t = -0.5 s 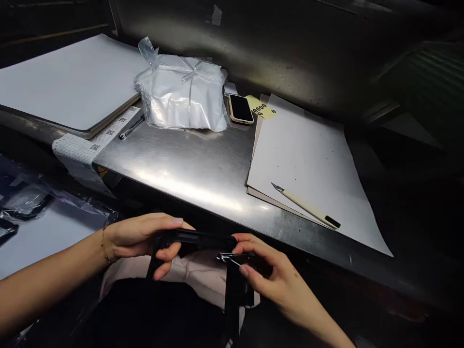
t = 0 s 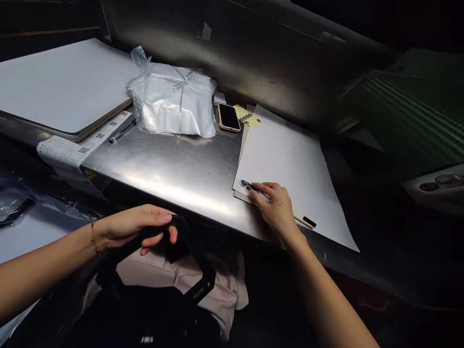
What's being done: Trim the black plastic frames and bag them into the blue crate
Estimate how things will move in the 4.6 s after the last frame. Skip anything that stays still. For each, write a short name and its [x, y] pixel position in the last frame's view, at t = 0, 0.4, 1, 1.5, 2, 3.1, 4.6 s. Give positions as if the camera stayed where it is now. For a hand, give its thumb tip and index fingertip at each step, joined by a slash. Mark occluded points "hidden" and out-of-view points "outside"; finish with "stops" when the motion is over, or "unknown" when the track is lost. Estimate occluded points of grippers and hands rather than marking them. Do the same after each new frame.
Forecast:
cream craft knife: [297, 217] [273, 205] [224, 282] [226, 288] [230, 300] hidden [274, 217]
black plastic frame: [160, 271] [155, 304] [155, 310] [155, 310] [154, 311] [148, 310] [137, 292]
left hand: [176, 216]/[178, 237] [181, 235]/[169, 268] [181, 244]/[164, 269] [181, 246]/[161, 270] [179, 248]/[159, 268] [175, 245]/[158, 264] [157, 238]/[160, 250]
right hand: [256, 189]/[257, 184] [284, 206]/[279, 208] [226, 280]/[202, 263] [224, 289]/[200, 266] [225, 293]/[200, 270] unknown

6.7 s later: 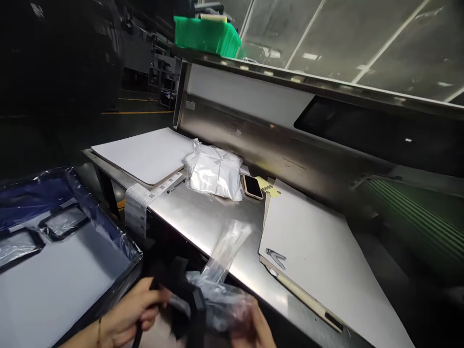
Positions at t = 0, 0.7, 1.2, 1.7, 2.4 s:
black plastic frame: [170, 314] outside outside outside outside
clear plastic bag: hidden [213, 306] [202, 335] outside outside
left hand: [173, 292]/[166, 295] [167, 293]/[167, 274] [172, 301]/[171, 322] [145, 317]/[135, 347] [155, 310]/outside

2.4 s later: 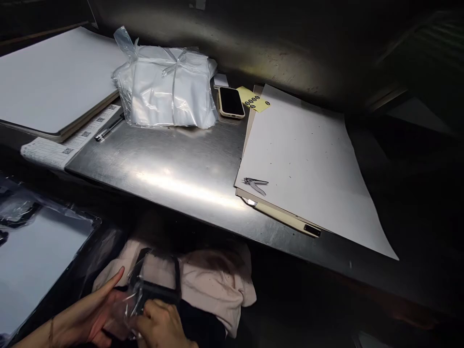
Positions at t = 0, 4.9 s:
right hand: [134, 335]/[131, 327] [369, 347]/[348, 322]

